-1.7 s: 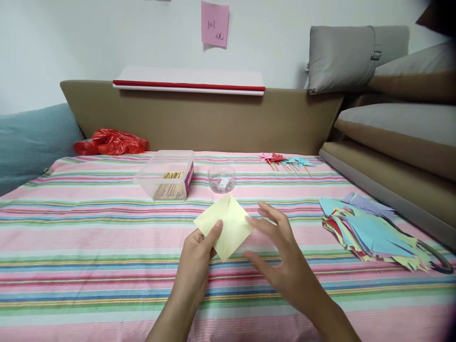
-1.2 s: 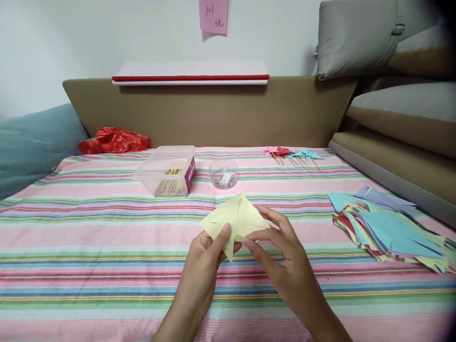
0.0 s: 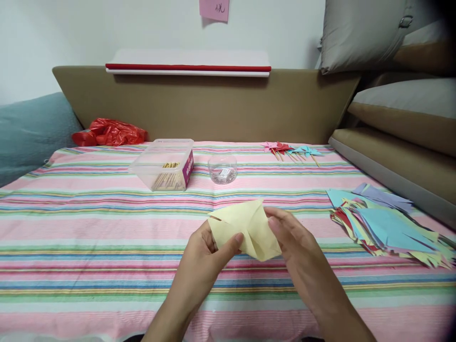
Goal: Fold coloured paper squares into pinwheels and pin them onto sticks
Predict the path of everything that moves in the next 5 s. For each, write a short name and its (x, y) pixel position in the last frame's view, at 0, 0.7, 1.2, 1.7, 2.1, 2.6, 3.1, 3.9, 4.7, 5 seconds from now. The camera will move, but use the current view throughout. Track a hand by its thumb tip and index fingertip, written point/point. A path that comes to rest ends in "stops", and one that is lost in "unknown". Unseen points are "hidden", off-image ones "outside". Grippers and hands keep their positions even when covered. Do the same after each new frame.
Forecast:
yellow paper pinwheel: (244, 229) (256, 222) (247, 223) (232, 219) (236, 216) (242, 217) (242, 217) (242, 217) (253, 246) (260, 224)
left hand: (246, 232)/(243, 215) (246, 228)/(244, 221) (244, 223)/(245, 237) (228, 216)/(230, 228) (236, 220)/(234, 236) (243, 227)/(244, 239) (244, 227)/(243, 240) (244, 228)/(245, 237) (249, 243)/(246, 258) (243, 228)/(245, 227)
right hand: (269, 218)/(263, 212) (261, 219)/(255, 206) (255, 222)/(247, 210) (248, 244)/(237, 244) (249, 232)/(246, 235) (250, 230)/(250, 234) (249, 231)/(250, 234) (248, 229)/(249, 233) (251, 243)/(244, 236) (262, 223)/(253, 217)

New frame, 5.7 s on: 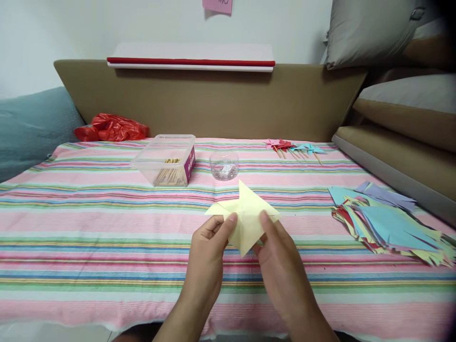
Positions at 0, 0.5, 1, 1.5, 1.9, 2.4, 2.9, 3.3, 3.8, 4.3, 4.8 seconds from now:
yellow paper pinwheel: (243, 217) (232, 213) (242, 216) (243, 216) (244, 216) (254, 230) (253, 242) (262, 217) (250, 220) (230, 215) (233, 214)
left hand: (237, 213)/(237, 229) (228, 209)/(229, 220) (241, 218)/(237, 233) (244, 219)/(241, 234) (245, 221)/(242, 236) (252, 229)/(247, 245) (251, 243)/(248, 255) (246, 223)/(246, 220) (249, 218)/(250, 227) (225, 208)/(226, 223) (232, 213)/(231, 228)
right hand: (262, 213)/(252, 209) (245, 237)/(238, 238) (250, 223)/(249, 228) (250, 223)/(250, 228) (251, 222)/(252, 226) (260, 229)/(249, 223) (250, 237)/(246, 225) (264, 218)/(259, 209) (253, 220)/(247, 213) (260, 230)/(254, 219) (250, 233)/(245, 235)

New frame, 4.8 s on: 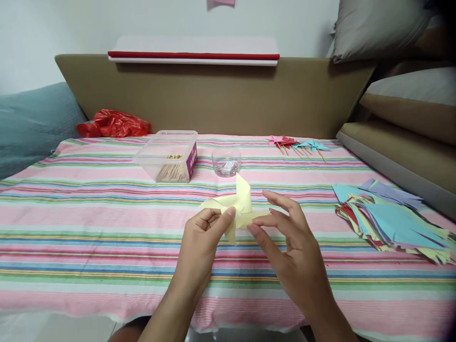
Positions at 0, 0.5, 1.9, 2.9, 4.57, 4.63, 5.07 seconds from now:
yellow paper pinwheel: (236, 209) (246, 213) (248, 212) (248, 218) (128, 205) stops
left hand: (235, 208)/(234, 223) (248, 216)/(245, 228) (251, 218)/(247, 227) (249, 221)/(241, 232) (122, 207)/(126, 199) stops
right hand: (253, 228)/(249, 230) (256, 220)/(256, 223) (258, 221)/(256, 224) (251, 222)/(247, 224) (218, 165)/(220, 162) (218, 166)/(220, 161) unknown

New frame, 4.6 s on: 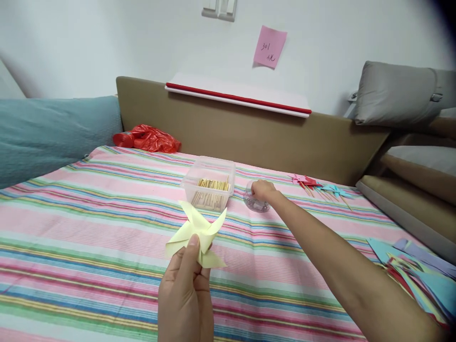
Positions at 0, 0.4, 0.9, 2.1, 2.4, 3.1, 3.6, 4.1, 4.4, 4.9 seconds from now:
yellow paper pinwheel: (198, 236) (200, 235) (202, 236) (278, 237) (289, 240) (305, 249) (328, 260) (337, 264) (339, 265) (340, 267)
small metal pin: hidden hidden hidden (328, 259) (335, 261) (363, 266) (345, 277) (344, 278) (345, 277) (350, 279)
left hand: (193, 238)/(196, 229) (197, 237)/(199, 232) (199, 238)/(200, 234) (274, 237)/(280, 236) (288, 242)/(288, 244) (309, 253)/(297, 254) (331, 266)/(321, 278) (340, 273)/(337, 273) (344, 273)/(342, 271) (340, 275)/(337, 274)

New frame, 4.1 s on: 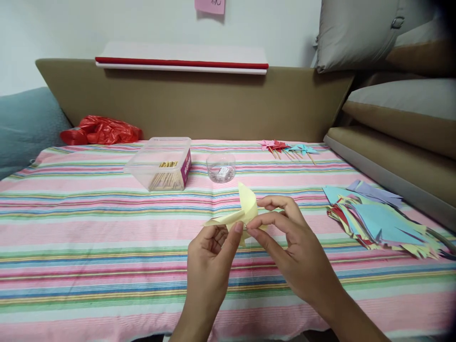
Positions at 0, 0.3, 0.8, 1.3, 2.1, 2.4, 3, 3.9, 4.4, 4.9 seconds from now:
yellow paper pinwheel: (242, 217) (242, 217) (243, 219) (244, 219) (245, 220) (246, 220) (251, 221) (254, 232) (259, 259) (256, 269)
left hand: (242, 224)/(243, 225) (242, 223)/(244, 222) (243, 226)/(244, 225) (242, 228)/(244, 225) (242, 233)/(246, 224) (243, 234)/(245, 225) (244, 234)/(247, 228) (243, 237)/(247, 233) (244, 256)/(255, 251) (241, 265)/(253, 263)
right hand: (253, 227)/(248, 231) (252, 227)/(249, 232) (251, 227)/(249, 234) (254, 227)/(251, 231) (254, 226)/(252, 232) (255, 227)/(253, 234) (253, 228)/(247, 216) (256, 232)/(252, 225) (266, 251)/(265, 249) (265, 256)/(261, 257)

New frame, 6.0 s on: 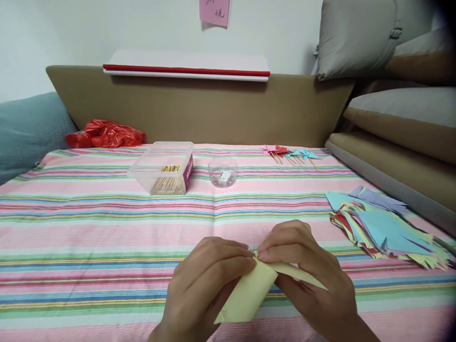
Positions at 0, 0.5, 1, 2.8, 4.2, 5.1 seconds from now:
yellow paper pinwheel: (259, 274) (258, 267) (246, 249) (270, 199) (266, 237) (263, 211)
left hand: (247, 280)/(261, 270) (237, 272)/(255, 259) (234, 244)/(248, 243) unknown
right hand: (269, 260)/(260, 262) (285, 264)/(263, 260) (257, 238)/(249, 246) (272, 195)/(266, 201) (278, 220)/(270, 220) (263, 206)/(263, 208)

